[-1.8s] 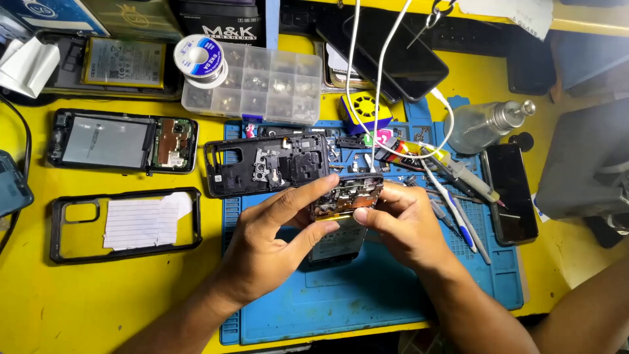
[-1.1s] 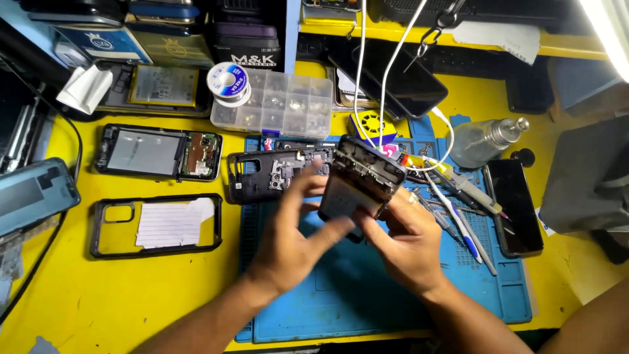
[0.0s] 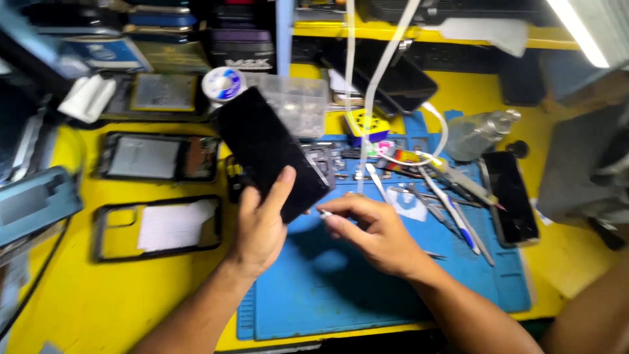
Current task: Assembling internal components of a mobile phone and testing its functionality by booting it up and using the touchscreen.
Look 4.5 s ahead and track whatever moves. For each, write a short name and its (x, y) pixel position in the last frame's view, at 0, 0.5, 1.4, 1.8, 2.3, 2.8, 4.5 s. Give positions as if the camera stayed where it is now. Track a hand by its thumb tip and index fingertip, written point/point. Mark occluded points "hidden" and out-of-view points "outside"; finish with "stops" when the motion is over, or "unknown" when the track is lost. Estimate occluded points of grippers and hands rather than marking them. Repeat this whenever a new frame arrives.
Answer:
black smartphone with exposed internals: (270, 152) (277, 167) (282, 162) (270, 171) (271, 174) (280, 172) (284, 167)
purple Oppo phone with cracked screen: hidden outside outside outside outside outside (516, 182)
white charging cable: (368, 113) (410, 96) (388, 110) (401, 92) (410, 91) (414, 90) (357, 121)
left hand: (288, 162)/(291, 178) (303, 184)/(294, 158) (314, 189)/(316, 164) (303, 203)/(297, 188) (293, 199)/(295, 179) (325, 201)/(314, 171) (324, 201)/(311, 213)
right hand: (328, 221)/(317, 214) (342, 215)/(328, 202) (338, 217)/(327, 209) (343, 223)/(330, 209) (348, 224)/(334, 202) (349, 226)/(345, 189) (534, 187)/(567, 181)

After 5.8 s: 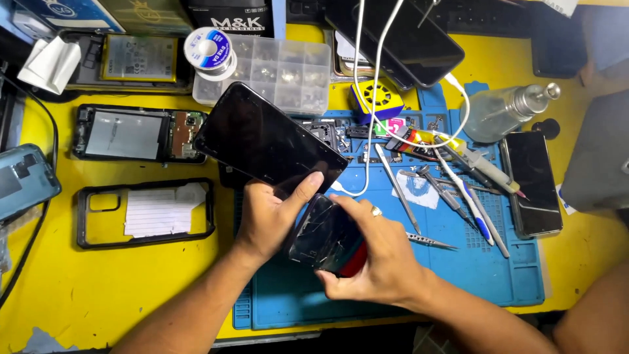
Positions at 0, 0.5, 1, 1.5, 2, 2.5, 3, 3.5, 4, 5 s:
black smartphone with exposed internals: (270, 143) (271, 146) (287, 168) (279, 244) (290, 240) (288, 242) (286, 245) (299, 235) stops
purple Oppo phone with cracked screen: (329, 238) (323, 234) (408, 173) (402, 184) (426, 196) (415, 193) (380, 194) (367, 193) (371, 194) (359, 190)
white charging cable: (374, 103) (375, 105) (388, 97) (394, 109) (398, 94) stops
left hand: (318, 178)/(321, 171) (320, 181)/(322, 176) (320, 190)/(339, 197) (318, 245)/(331, 229) (321, 241)/(335, 225) (321, 239)/(340, 239) (316, 274)/(329, 255) (299, 286)/(312, 260) (328, 188)/(328, 155) (321, 181)/(323, 129)
right hand: (320, 274)/(335, 199) (312, 267)/(334, 193) (377, 202)/(427, 140) (386, 203)/(400, 149) (472, 198)/(377, 163) (461, 210)/(379, 154) (403, 210)/(378, 142) (379, 231)/(381, 142) (407, 184)/(397, 131) (358, 239)/(395, 131)

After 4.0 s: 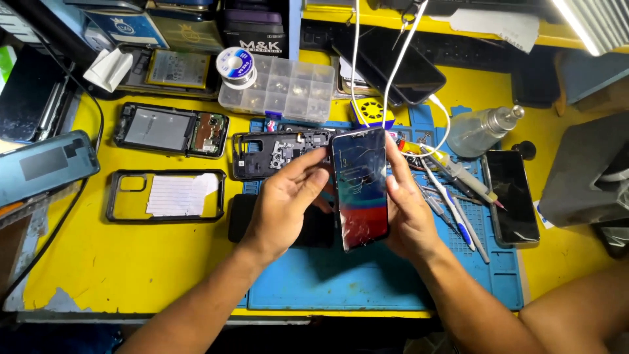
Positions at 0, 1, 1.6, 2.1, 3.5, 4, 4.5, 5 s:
purple Oppo phone with cracked screen: (361, 189) (349, 182) (348, 181) (344, 179) (353, 195) (351, 198) (352, 195) (356, 196)
left hand: (323, 177)/(326, 152) (318, 171)/(323, 130) (318, 165)/(321, 126) (316, 162)/(316, 128) (321, 177)/(328, 142) (317, 180)/(326, 146) (320, 179)/(329, 140) (327, 191)/(333, 144)
right hand: (390, 179)/(385, 137) (346, 221)/(382, 135) (353, 205)/(377, 137) (333, 227)/(371, 140) (388, 176)/(325, 197) (386, 180)/(321, 197) (389, 178)/(325, 195) (392, 181)/(327, 198)

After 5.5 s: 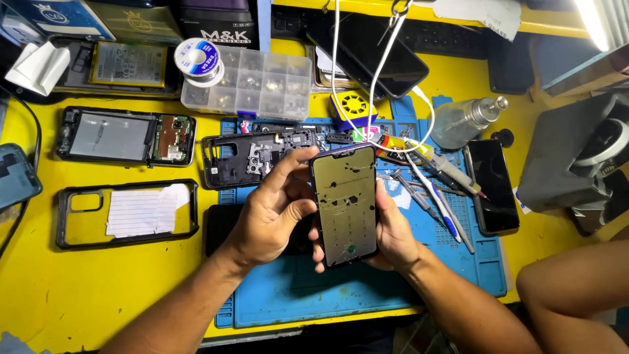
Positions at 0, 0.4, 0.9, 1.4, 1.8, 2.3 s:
purple Oppo phone with cracked screen: (346, 205) (346, 198) (346, 197) (341, 206) (345, 190) (348, 194)
left hand: (314, 203)/(316, 149) (313, 195)/(313, 143) (313, 192)/(312, 143) (324, 196)/(312, 136) (312, 185)/(305, 130) (329, 198)/(325, 188)
right hand: (383, 184)/(316, 210) (385, 186)/(326, 193) (382, 191)/(325, 189) (356, 224)/(327, 186) (375, 188)/(342, 165) (367, 174)/(341, 160)

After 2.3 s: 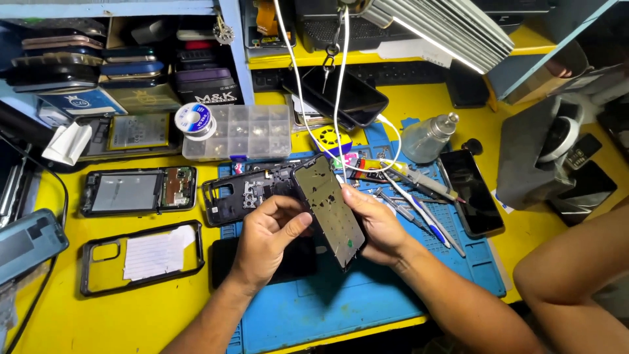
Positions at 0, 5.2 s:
left hand: (311, 216)/(308, 208) (326, 343)/(316, 318)
right hand: (344, 191)/(321, 183) outside

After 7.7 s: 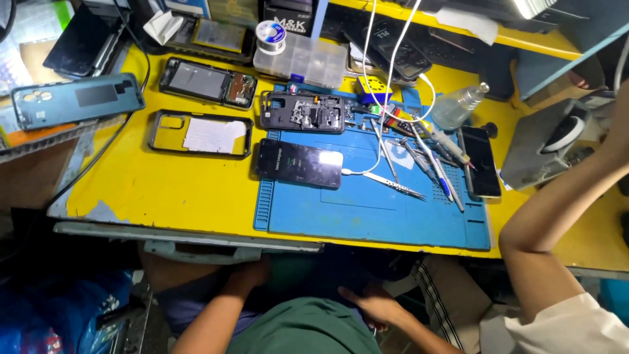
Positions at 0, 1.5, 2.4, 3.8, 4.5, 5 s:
black smartphone with exposed internals: (300, 164) (300, 164) (300, 164) (283, 164) (316, 136) (328, 130)
white charging cable: (386, 96) (386, 96) (386, 96) (386, 96) (398, 91) (400, 80)
left hand: (274, 275)/(276, 260) (469, 279)/(462, 276) (368, 288)/(348, 286) (269, 86)/(259, 100) (267, 79)/(294, 95) (271, 82)/(310, 108)
right hand: (338, 287)/(369, 323) (596, 141)/(602, 133) (392, 202)/(391, 211) (287, 183)/(288, 145) (312, 160)/(333, 136) (321, 151)/(345, 130)

